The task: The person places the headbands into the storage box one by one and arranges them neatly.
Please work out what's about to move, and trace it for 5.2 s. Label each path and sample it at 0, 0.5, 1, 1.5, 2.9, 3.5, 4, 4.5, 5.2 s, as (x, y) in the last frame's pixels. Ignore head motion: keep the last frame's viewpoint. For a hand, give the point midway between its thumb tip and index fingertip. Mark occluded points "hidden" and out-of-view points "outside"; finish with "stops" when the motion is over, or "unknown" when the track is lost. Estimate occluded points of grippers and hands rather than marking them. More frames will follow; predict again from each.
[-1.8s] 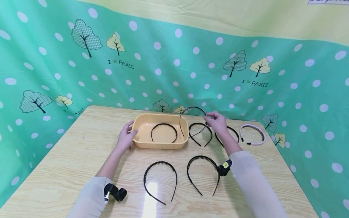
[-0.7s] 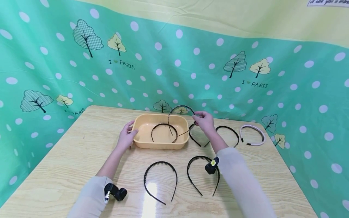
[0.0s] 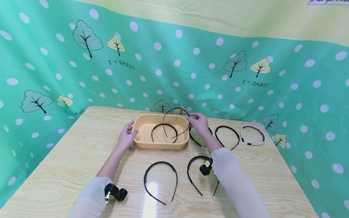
thin black toothed headband: (177, 121) (174, 121) (170, 122) (167, 125) (164, 128) (165, 130) stops
right hand: (186, 116) (184, 117) (179, 118) (176, 120) (172, 124) stops

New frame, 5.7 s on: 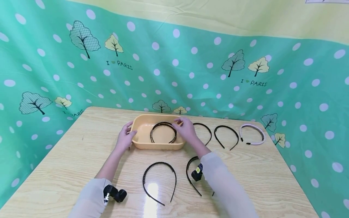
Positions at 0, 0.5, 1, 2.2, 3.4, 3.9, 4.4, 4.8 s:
right hand: (171, 123) (192, 119) (215, 122) (247, 140) (250, 146) (251, 146) (252, 143) (250, 140)

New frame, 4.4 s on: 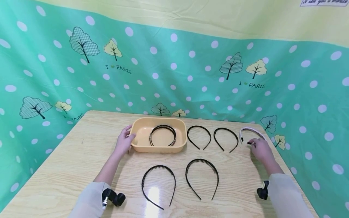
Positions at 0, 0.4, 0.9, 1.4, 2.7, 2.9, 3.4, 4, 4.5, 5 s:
pale pink headband with black tips: (252, 136) (251, 132) (247, 130) (243, 128) (233, 125) (231, 125) (227, 124) (220, 123) (213, 124) (208, 123)
right hand: (251, 145) (249, 142) (246, 140) (242, 139) (233, 138) (232, 137) (228, 136) (221, 135) (215, 136) (209, 136)

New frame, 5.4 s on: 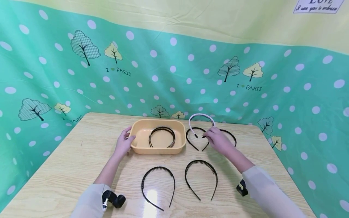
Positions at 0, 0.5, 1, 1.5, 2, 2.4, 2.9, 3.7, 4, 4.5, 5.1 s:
pale pink headband with black tips: (202, 124) (197, 125) (192, 126) (188, 127) (185, 127) (183, 128) (180, 128) (171, 130) (169, 130) (165, 131) (163, 132)
right hand: (204, 137) (198, 138) (194, 139) (190, 140) (188, 140) (185, 141) (182, 141) (173, 143) (171, 143) (167, 144) (164, 144)

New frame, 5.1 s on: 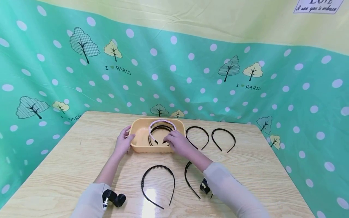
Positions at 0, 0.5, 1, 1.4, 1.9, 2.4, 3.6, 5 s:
right hand: (164, 142) (163, 143) (163, 143) (163, 143) (163, 143) (164, 141) (186, 131) (211, 134)

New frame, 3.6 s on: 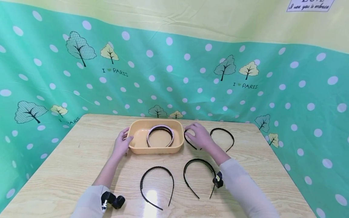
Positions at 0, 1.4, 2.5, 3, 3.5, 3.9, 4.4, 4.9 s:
right hand: (183, 132) (209, 134) (227, 139) (230, 143) (230, 146) (229, 148) (226, 149) (224, 149)

